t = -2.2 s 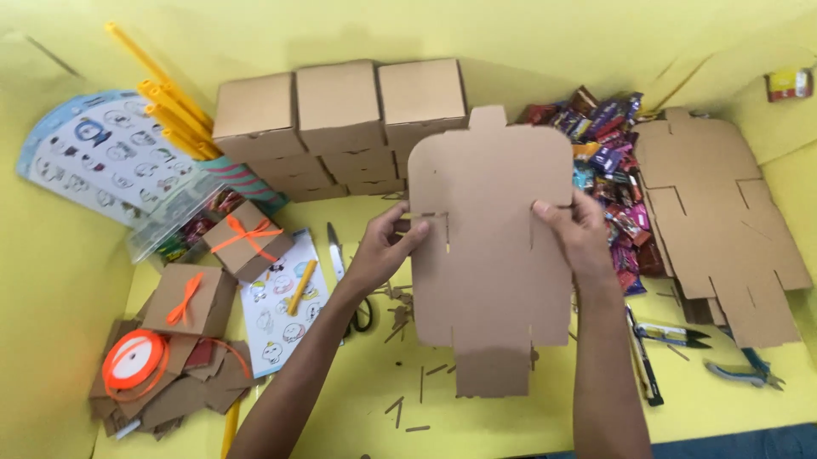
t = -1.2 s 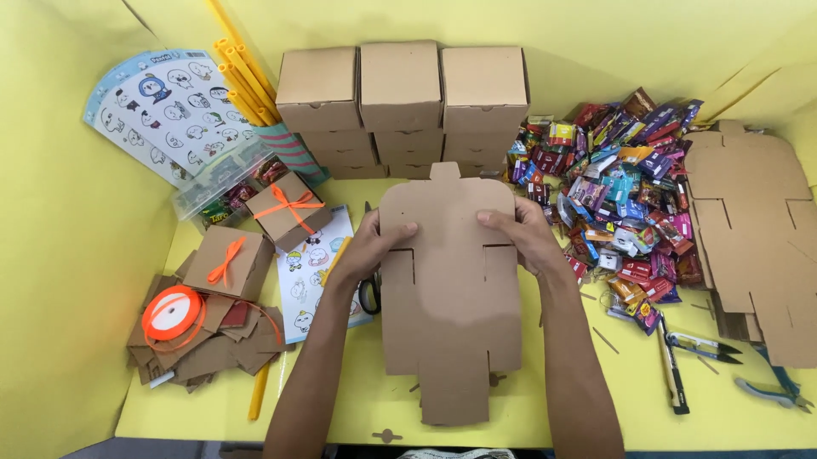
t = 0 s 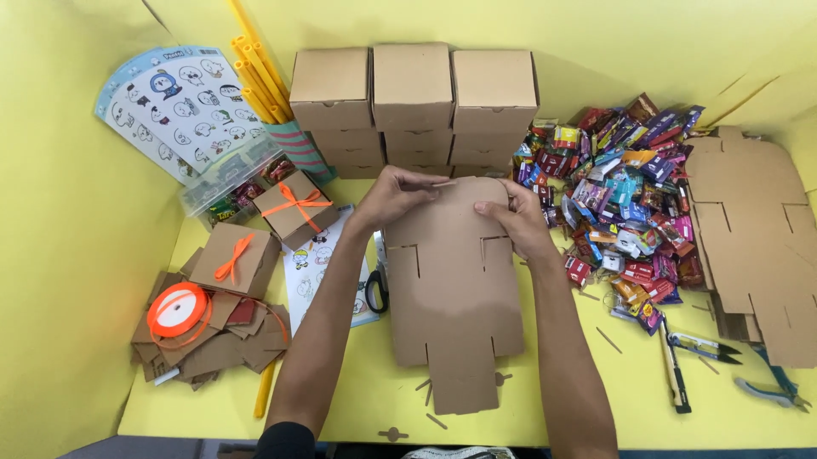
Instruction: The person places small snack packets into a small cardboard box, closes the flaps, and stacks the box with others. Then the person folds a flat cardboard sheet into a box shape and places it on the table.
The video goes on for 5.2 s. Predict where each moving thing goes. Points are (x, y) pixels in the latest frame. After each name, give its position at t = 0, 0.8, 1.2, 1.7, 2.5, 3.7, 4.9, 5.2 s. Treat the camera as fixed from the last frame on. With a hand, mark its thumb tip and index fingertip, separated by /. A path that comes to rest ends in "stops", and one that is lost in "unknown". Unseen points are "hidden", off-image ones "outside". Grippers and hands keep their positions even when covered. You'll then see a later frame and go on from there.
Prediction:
brown die-cut cardboard box blank: (453, 284) (453, 273) (456, 289) (452, 293) (439, 289) (457, 280) (475, 279) (482, 279)
left hand: (439, 197)/(448, 177) (427, 197)/(426, 176) (431, 176)/(416, 190) (436, 208)/(428, 200) (434, 203)/(427, 188) (437, 240)/(443, 221) (458, 244)/(466, 225) (465, 239)/(474, 223)
right hand: (472, 206)/(480, 183) (511, 185)/(490, 189) (486, 204)/(482, 195) (466, 214)/(462, 223) (496, 211)/(468, 224) (470, 231)/(471, 229) (495, 189)/(494, 201) (485, 185)/(501, 168)

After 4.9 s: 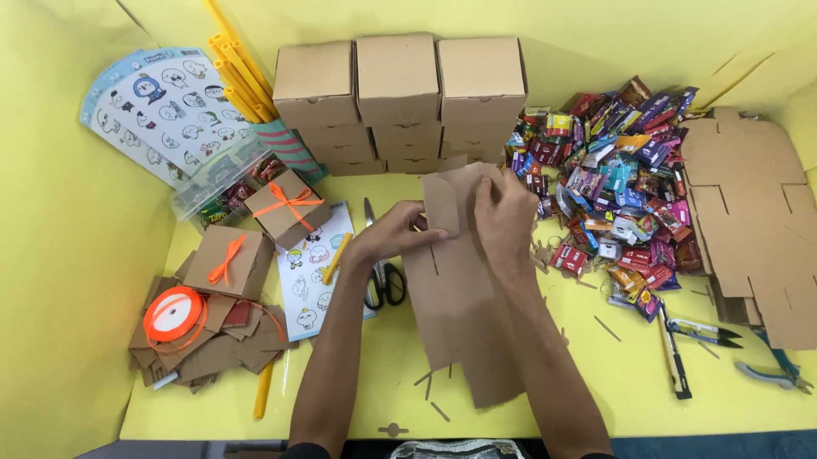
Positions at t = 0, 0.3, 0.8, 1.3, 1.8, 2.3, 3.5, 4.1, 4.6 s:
brown die-cut cardboard box blank: (467, 273) (475, 272) (455, 289) (452, 290) (428, 306) (430, 307) (453, 268) (447, 284) (445, 232)
left hand: (449, 237)/(457, 218) (457, 232)/(466, 215) (433, 239)/(438, 232) (431, 238)/(433, 230) (417, 248)/(419, 245) (423, 250)/(426, 244) (431, 218)/(436, 200) (425, 249)/(436, 237) (409, 228)/(416, 206)
right hand: (484, 181)/(484, 192) (474, 177)/(490, 159) (471, 235)/(472, 179) (449, 226)/(460, 190) (473, 230)/(464, 202) (460, 229)/(460, 208) (434, 219)/(454, 192) (464, 237)/(456, 226) (473, 192)/(478, 166)

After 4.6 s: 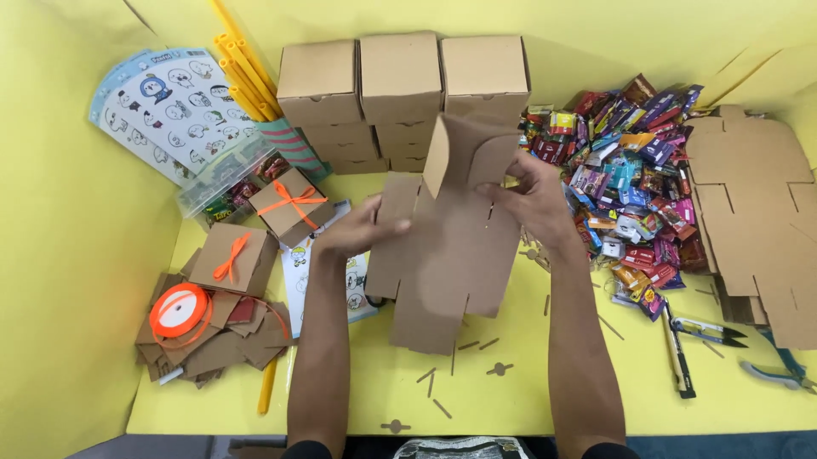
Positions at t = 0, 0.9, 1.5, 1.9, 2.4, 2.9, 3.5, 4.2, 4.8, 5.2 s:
brown die-cut cardboard box blank: (447, 229) (443, 215) (446, 218) (446, 208) (446, 202) (444, 193) (452, 194) (458, 215) (446, 221) (416, 195)
left hand: (411, 226)/(418, 204) (388, 206)/(394, 202) (371, 212)/(399, 210) (393, 229)/(389, 186) (388, 216)/(390, 177) (407, 196)/(409, 167) (440, 207)/(424, 182) (449, 212)/(441, 181) (431, 194)/(415, 159) (390, 174)/(374, 153)
right hand: (475, 189)/(480, 164) (491, 208)/(488, 198) (496, 217)/(495, 192) (498, 201)/(492, 189) (496, 190)/(495, 185) (481, 201)/(485, 180) (481, 200)/(484, 168) (482, 202)/(468, 170) (485, 200)/(472, 149) (490, 251)/(473, 191)

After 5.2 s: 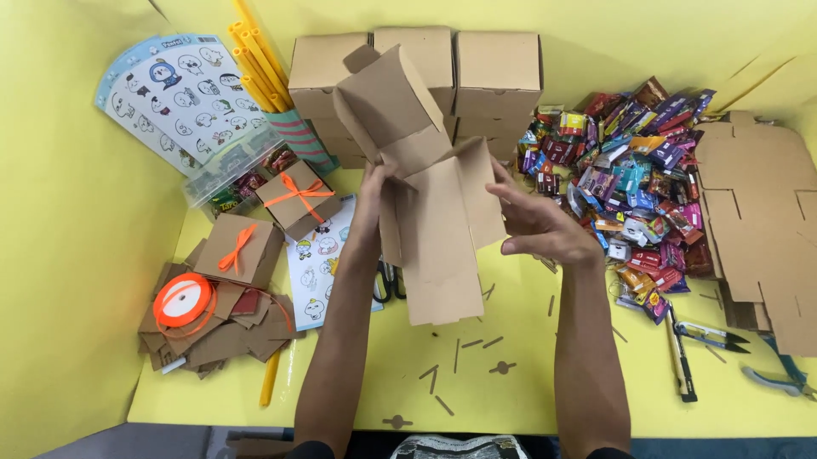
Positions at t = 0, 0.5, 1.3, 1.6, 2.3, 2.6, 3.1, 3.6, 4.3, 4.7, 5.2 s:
brown die-cut cardboard box blank: (428, 191) (438, 170) (466, 153) (484, 147) (482, 130) (485, 116) (448, 112) (441, 115) (465, 109) (466, 110) (486, 113)
left hand: (402, 169)/(385, 148) (401, 167)/(362, 136) (394, 168)/(348, 107) (400, 242)/(437, 190) (416, 175)/(390, 154) (438, 179)/(437, 171) (442, 143)/(420, 155) (456, 178)/(430, 169) (460, 181)/(461, 181) (461, 206)/(459, 203) (425, 216)/(371, 118)
right hand: (501, 250)/(487, 189) (492, 181)/(506, 186) (519, 166)/(542, 121) (544, 161)/(565, 114) (538, 156)/(573, 109) (536, 152)/(580, 105) (479, 168)/(465, 178) (468, 153)/(460, 177) (484, 163)/(473, 169) (483, 171)/(514, 151) (512, 154)/(534, 133)

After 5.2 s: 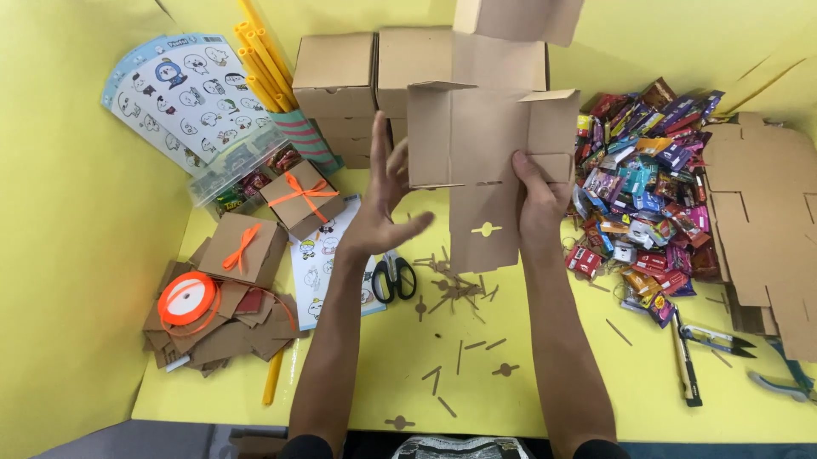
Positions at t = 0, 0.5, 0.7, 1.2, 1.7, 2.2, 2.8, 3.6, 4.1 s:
brown die-cut cardboard box blank: (490, 115) (447, 122) (436, 120) (467, 142) (458, 152) (424, 143) (441, 150) (445, 198) (464, 200)
left hand: (428, 218)/(375, 119) (382, 158)/(374, 121) (369, 154)/(358, 116) (443, 185)/(399, 107) (442, 179)/(417, 128) (394, 160)/(367, 124) (430, 175)/(405, 138) (417, 242)/(412, 197) (442, 225)/(429, 188)
right hand: (516, 156)/(539, 135) (484, 209)/(502, 155) (502, 209)/(544, 107) (517, 155)/(506, 121) (487, 190)/(497, 154) (475, 237)/(469, 198) (459, 251)/(473, 222) (463, 274)/(497, 192) (470, 224)/(479, 207)

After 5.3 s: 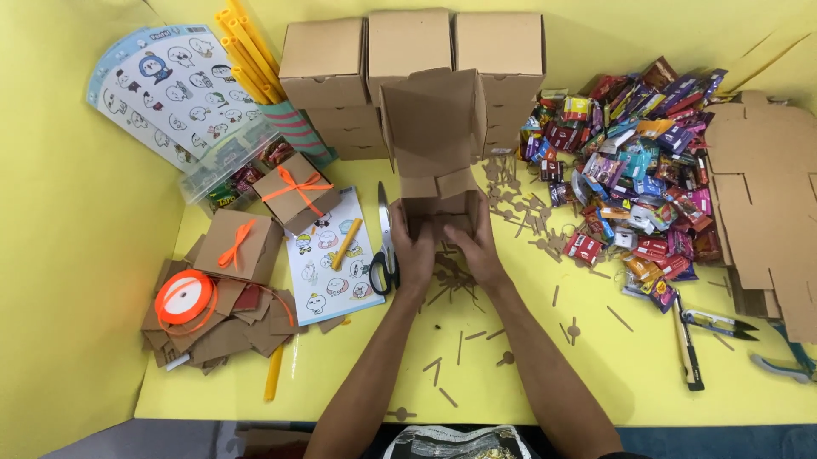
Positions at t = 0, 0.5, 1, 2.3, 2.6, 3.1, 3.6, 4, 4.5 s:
brown die-cut cardboard box blank: (437, 189) (451, 194) (452, 202) (444, 193) (444, 192) (461, 194) (470, 188) (479, 188) (464, 200)
left hand: (429, 222)/(422, 196) (432, 221)/(431, 201) (457, 215)/(442, 217) (447, 216)/(435, 209) (448, 212)/(432, 207) (444, 219)/(437, 209) (452, 224)/(433, 199) (470, 231)/(433, 193) (414, 184)/(411, 147)
right hand: (436, 223)/(464, 178) (453, 226)/(467, 181) (481, 216)/(469, 230) (471, 208)/(463, 227) (453, 213)/(451, 228) (493, 199)/(501, 158) (503, 177)/(520, 141) (516, 176)/(528, 147) (497, 184)/(502, 154)

